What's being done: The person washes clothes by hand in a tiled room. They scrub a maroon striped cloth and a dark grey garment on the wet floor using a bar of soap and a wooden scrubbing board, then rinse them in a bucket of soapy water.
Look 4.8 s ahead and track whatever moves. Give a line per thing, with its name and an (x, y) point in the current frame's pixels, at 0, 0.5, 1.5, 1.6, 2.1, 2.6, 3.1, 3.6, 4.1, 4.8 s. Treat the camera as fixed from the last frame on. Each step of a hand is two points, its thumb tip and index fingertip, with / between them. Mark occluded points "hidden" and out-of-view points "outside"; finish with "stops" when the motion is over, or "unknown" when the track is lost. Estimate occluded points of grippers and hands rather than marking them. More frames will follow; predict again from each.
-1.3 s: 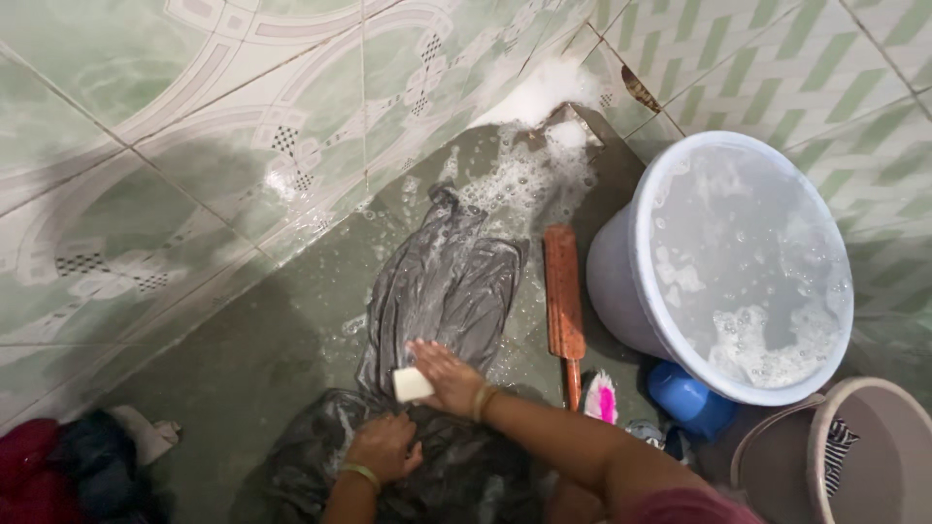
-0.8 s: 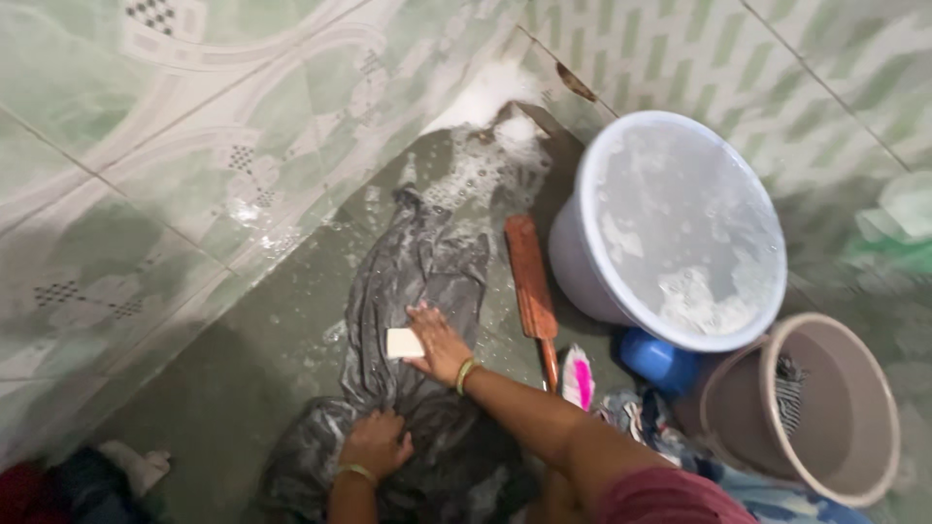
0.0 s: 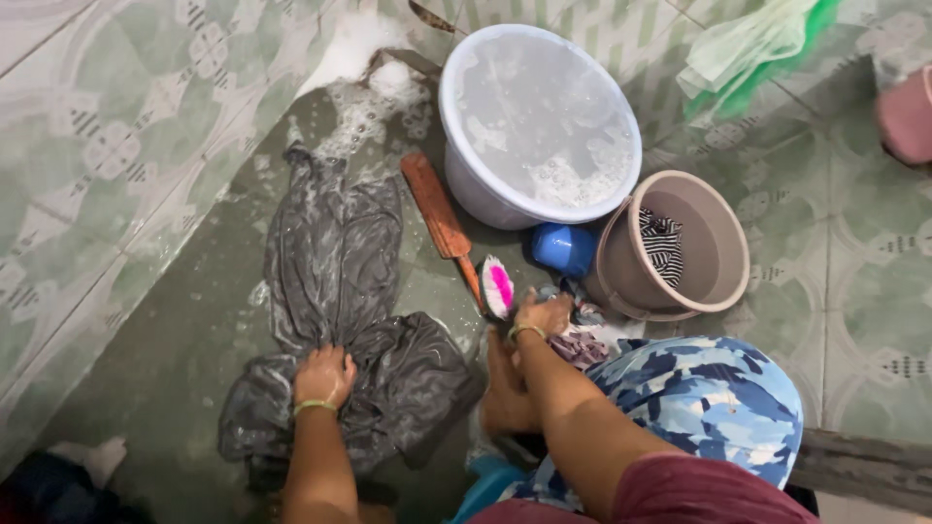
dark grey garment: (342, 313) (353, 311) (322, 224) (319, 242) (309, 262) (302, 260) (306, 269) (305, 267) (295, 280) (294, 263)
white bar of soap: (479, 301) (566, 312) (566, 312) (566, 312) hidden hidden hidden hidden hidden hidden
white and pink scrub brush: (498, 287) (442, 283) (440, 264) (439, 267) (406, 329) (397, 360) (345, 313) (297, 287) (263, 242) (262, 446)
left hand: (352, 356)/(342, 355) (404, 371)/(377, 339) (385, 342)/(389, 298) (383, 380)/(390, 329) (394, 418)/(393, 361) (394, 425)/(394, 370) (397, 427)/(396, 369) (392, 430)/(391, 368) (383, 430)/(384, 369) (381, 418)/(381, 360)
right hand: (526, 279)/(564, 286) (448, 265)/(458, 253) (427, 269)/(441, 237) (427, 270)/(441, 237) (399, 314)/(381, 294) (377, 323)/(353, 314) (345, 319)/(311, 312) (304, 295)/(278, 288) (255, 280)/(238, 263) (237, 416)/(217, 405)

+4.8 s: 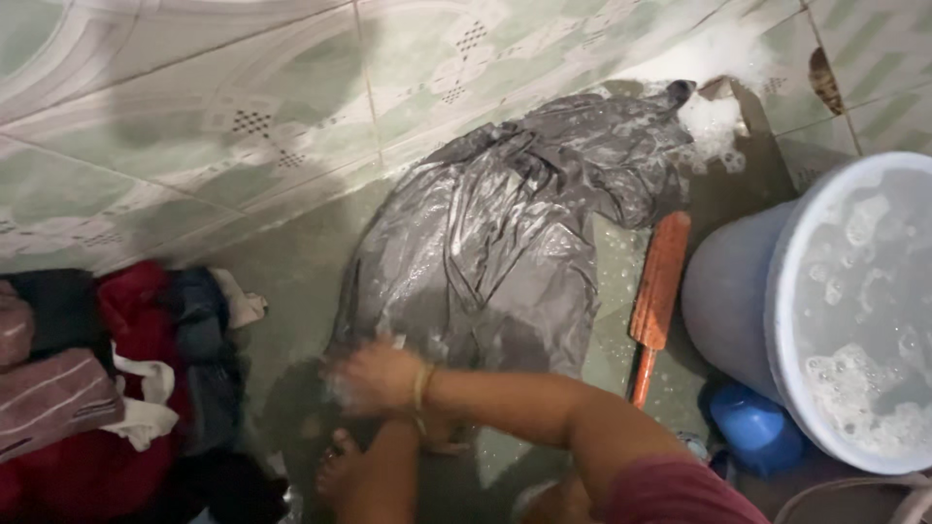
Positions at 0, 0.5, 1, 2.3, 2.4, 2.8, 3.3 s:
dark grey garment: (488, 240) (493, 244) (514, 242) (521, 270) stops
white and pink scrub brush: (354, 378) (325, 395) (589, 230) (518, 430) (519, 376) (523, 412) (510, 399)
left hand: (459, 439)/(498, 392) (462, 439)/(490, 393) (477, 432)/(500, 382) (476, 446)/(503, 413) (469, 456)/(495, 424) (476, 465)/(501, 441) (471, 474)/(491, 440)
right hand: (360, 353)/(350, 325) (328, 370)/(317, 339) (565, 235)/(592, 227) (521, 438)/(508, 405) (523, 389)/(505, 363) (512, 376)/(489, 356) (493, 359)/(474, 330)

